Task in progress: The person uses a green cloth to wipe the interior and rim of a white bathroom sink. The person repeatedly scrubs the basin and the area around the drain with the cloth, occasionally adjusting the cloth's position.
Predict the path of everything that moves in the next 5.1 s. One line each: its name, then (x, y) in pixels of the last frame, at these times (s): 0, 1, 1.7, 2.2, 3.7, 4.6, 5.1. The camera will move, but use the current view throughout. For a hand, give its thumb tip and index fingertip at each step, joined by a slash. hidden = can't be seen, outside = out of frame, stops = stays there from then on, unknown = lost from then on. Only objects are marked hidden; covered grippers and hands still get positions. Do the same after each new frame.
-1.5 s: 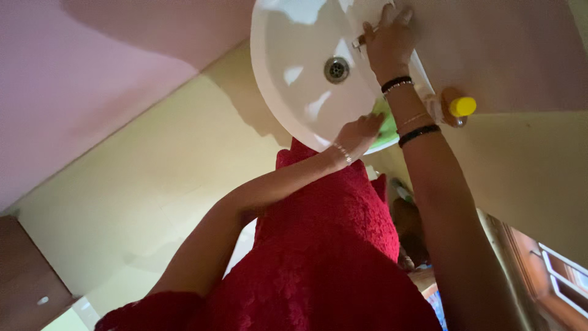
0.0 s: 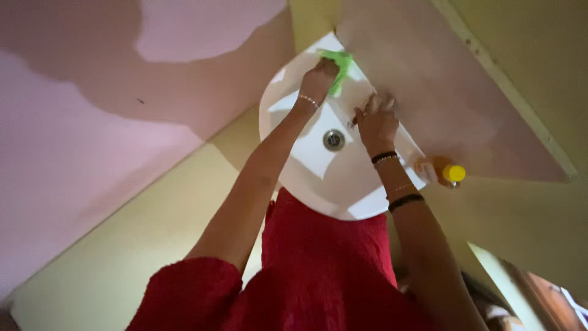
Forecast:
green cloth: (338, 67) (314, 61) (289, 142) (352, 208) (373, 204) (330, 215) (280, 142)
left hand: (328, 73)/(331, 71) (308, 70)/(310, 64) (284, 149)/(289, 141) (343, 208)/(348, 200) (369, 210)/(367, 185) (316, 220)/(333, 203) (272, 148)/(274, 141)

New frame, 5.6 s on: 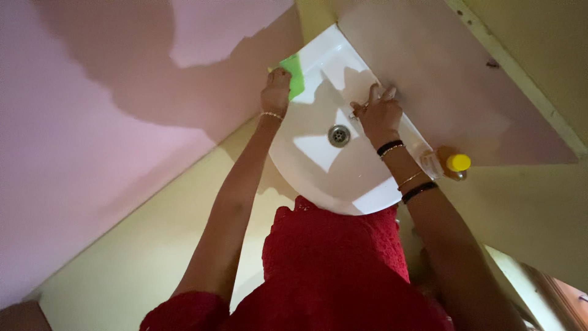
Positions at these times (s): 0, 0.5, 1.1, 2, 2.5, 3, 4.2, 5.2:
green cloth: (292, 75) (337, 62) (350, 68) (313, 61) (270, 102) (276, 132) (343, 211) (333, 209)
left hand: (286, 89)/(288, 76) (324, 65)/(334, 54) (339, 74)/(347, 63) (302, 56)/(299, 46) (263, 98)/(258, 93) (268, 134)/(275, 124) (334, 213)/(344, 206) (328, 220)/(331, 202)
right hand: (354, 105)/(378, 84) (352, 101)/(377, 80) (347, 101)/(374, 76) (346, 106)/(376, 82) (348, 108)/(376, 85) (350, 111)/(377, 88) (346, 111)/(373, 95) (347, 114)/(372, 93)

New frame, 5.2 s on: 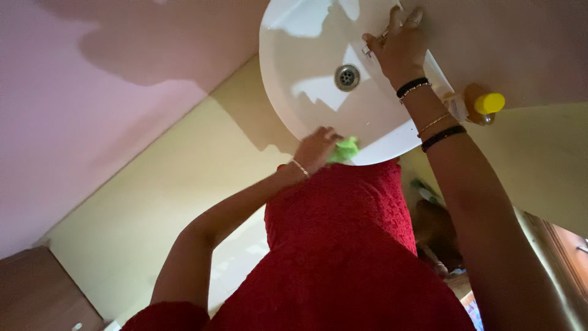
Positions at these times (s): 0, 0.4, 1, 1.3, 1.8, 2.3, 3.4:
green cloth: (344, 149) (285, 43) (363, 136) (345, 144) (285, 68) (307, 23) (349, 72)
left hand: (339, 161)/(343, 142) (288, 48)/(286, 46) (354, 135)/(364, 126) (334, 144)/(339, 133) (279, 75)/(279, 65) (298, 26)/(296, 22) (338, 76)/(338, 69)

